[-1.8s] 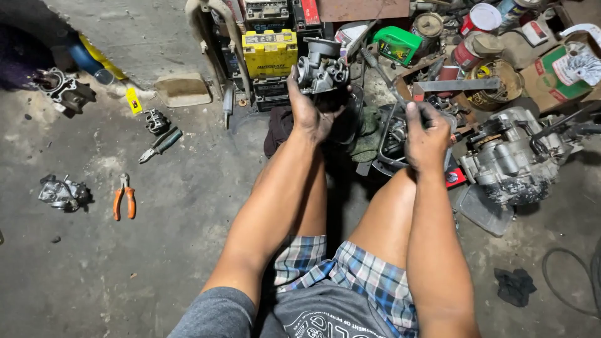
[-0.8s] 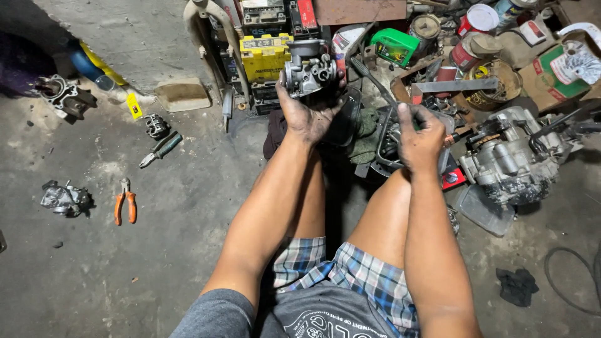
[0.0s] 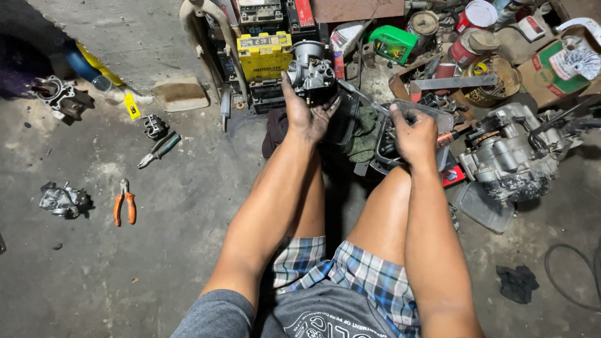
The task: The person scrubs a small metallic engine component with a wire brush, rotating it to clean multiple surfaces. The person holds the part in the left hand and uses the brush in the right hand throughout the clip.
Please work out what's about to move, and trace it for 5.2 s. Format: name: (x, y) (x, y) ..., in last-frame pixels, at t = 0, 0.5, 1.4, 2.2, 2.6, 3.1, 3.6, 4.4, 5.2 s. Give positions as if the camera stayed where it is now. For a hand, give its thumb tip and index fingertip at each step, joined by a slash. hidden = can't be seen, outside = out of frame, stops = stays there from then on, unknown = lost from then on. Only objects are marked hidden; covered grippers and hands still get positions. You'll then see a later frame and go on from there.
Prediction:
silver metal carburetor: (310, 69) (315, 64) (318, 62) (314, 61) (313, 61) (315, 63) (336, 59) (335, 63) (340, 70)
green-handled wire brush: (374, 104) (351, 135) (365, 100) (361, 101) (361, 101) (376, 102) (366, 133) (383, 96) (377, 89)
left hand: (280, 68)/(320, 73) (283, 59)/(319, 65) (283, 58)/(327, 68) (277, 62)/(325, 68) (279, 58)/(323, 64) (284, 57)/(321, 65) (347, 77)/(323, 61) (355, 85)/(311, 49) (362, 91)/(318, 55)
right hand: (392, 107)/(391, 120) (362, 143)/(368, 140) (379, 111)/(383, 115) (375, 113)/(380, 119) (376, 113)/(383, 119) (388, 109)/(394, 115) (363, 136)/(369, 134) (391, 107)/(396, 103) (387, 106)/(391, 104)

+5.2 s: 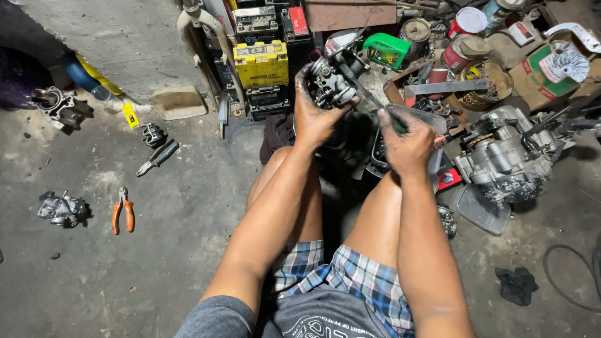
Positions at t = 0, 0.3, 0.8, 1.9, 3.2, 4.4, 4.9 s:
silver metal carburetor: (333, 80) (329, 75) (331, 77) (331, 78) (325, 70) (328, 73) (330, 73)
green-handled wire brush: (370, 98) (372, 108) (366, 100) (363, 102) (363, 110) (348, 106) (353, 105)
left hand: (355, 100)/(312, 66) (349, 100)/(308, 66) (349, 98)/(313, 74) (351, 98)/(317, 76) (307, 75)/(303, 73) (294, 73)/(314, 75) (305, 66)/(323, 67)
right hand: (380, 114)/(384, 112) (377, 117)/(384, 112) (377, 118)/(376, 123) (374, 116)/(373, 122) (370, 126)/(377, 126) (361, 124)/(362, 124) (363, 123)/(364, 123)

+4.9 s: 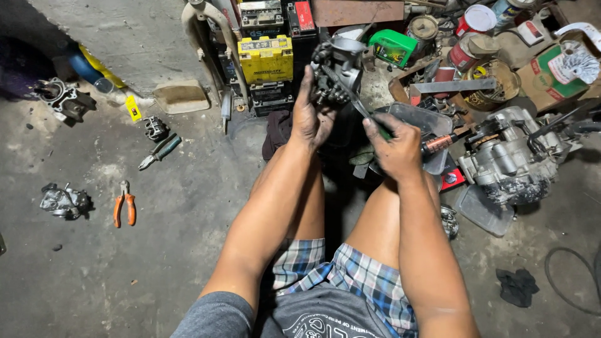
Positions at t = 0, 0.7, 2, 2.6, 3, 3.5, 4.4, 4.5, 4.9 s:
silver metal carburetor: (334, 70) (330, 65) (322, 60) (316, 63) (323, 62) (325, 68) (336, 69) stops
green-handled wire brush: (357, 103) (366, 107) (366, 104) (383, 97) (351, 140) (385, 94) (381, 104) (375, 96) (373, 97)
left hand: (310, 63)/(327, 64) (306, 70)/(312, 67) (296, 62)/(315, 61) (285, 70)/(315, 56) (307, 71)/(300, 46) (306, 70)/(311, 53) (331, 77)/(317, 64) (334, 78)/(319, 63) (334, 81)/(317, 66)
right hand: (367, 122)/(368, 122) (379, 124)/(381, 124) (379, 122)/(383, 121) (391, 118)/(398, 113) (355, 148)/(363, 149) (392, 112)/(392, 111) (386, 117)/(394, 111) (385, 115)/(392, 109) (380, 118)/(393, 110)

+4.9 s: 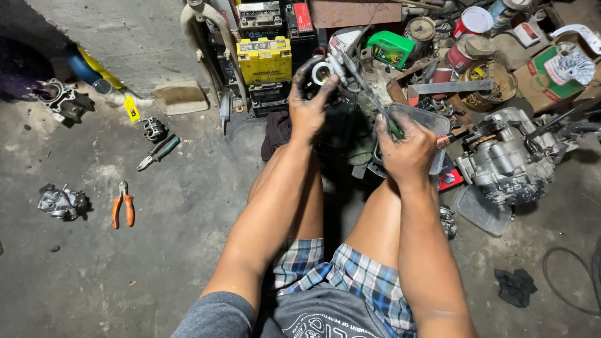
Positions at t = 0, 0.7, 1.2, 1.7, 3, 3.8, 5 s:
silver metal carburetor: (334, 69) (320, 76) (316, 74) (317, 66) (329, 70) stops
green-handled wire brush: (373, 98) (358, 108) (352, 140) (383, 89) (361, 99) (383, 93) (374, 94)
left hand: (334, 81)/(316, 66) (302, 71)/(299, 68) (300, 70)/(308, 65) (306, 70)/(293, 72) (333, 77)/(320, 77) (313, 66)/(326, 75) (318, 86)/(307, 85)
right hand: (380, 119)/(393, 110) (365, 128)/(368, 120) (356, 145)/(369, 151) (391, 108)/(392, 110) (370, 118)/(371, 120) (387, 112)/(383, 117) (383, 111)/(387, 112)

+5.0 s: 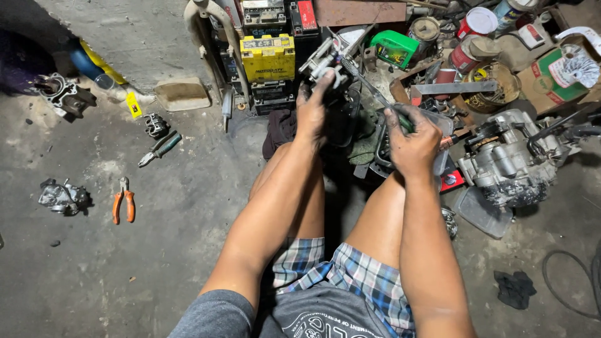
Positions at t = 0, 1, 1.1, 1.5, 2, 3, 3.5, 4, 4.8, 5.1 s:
green-handled wire brush: (377, 94) (374, 97) (374, 96) (383, 109) (368, 114) (364, 101) (365, 93) (374, 97) (379, 100) (389, 90)
left hand: (321, 85)/(310, 84) (320, 69)/(325, 75) (320, 66)/(328, 75) (310, 62)/(324, 71) (306, 64)/(323, 69) (327, 88)/(309, 88) (357, 84)/(334, 73) (338, 80)/(310, 62) (337, 81)/(314, 63) (334, 77)/(300, 60)
right hand: (386, 112)/(389, 113) (389, 112)/(390, 113) (388, 112)/(389, 112) (387, 121)/(390, 122) (374, 128)/(376, 129) (372, 118)/(373, 114) (370, 116)/(372, 111) (381, 116)/(392, 107) (386, 114)/(396, 107) (395, 109)/(396, 104)

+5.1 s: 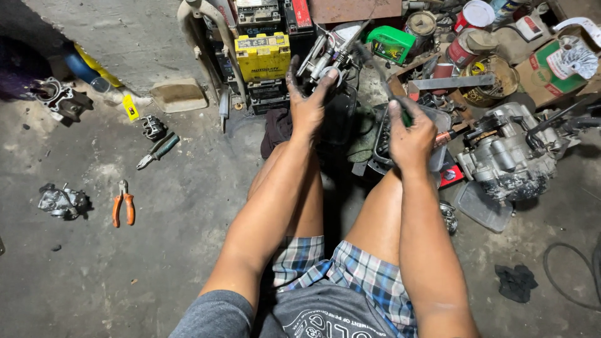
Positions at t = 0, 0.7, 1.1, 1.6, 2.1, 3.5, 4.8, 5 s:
silver metal carburetor: (324, 62) (329, 68) (325, 67) (327, 70) (332, 70) (322, 71) (331, 75) (321, 72)
green-handled wire brush: (386, 86) (370, 118) (397, 89) (375, 99) (391, 89) (361, 125) (369, 103) (367, 103)
left hand: (330, 74)/(296, 57) (346, 86)/(302, 58) (346, 86)/(301, 59) (346, 90)/(304, 59) (351, 92)/(310, 59) (293, 67)/(317, 57) (303, 71)/(305, 65) (290, 73)/(293, 62)
right hand: (393, 105)/(394, 100) (377, 132)/(379, 121) (411, 101)/(411, 116) (387, 109)/(394, 109) (402, 101)/(406, 110) (370, 127)/(383, 120) (378, 113)/(384, 111) (378, 114)/(387, 112)

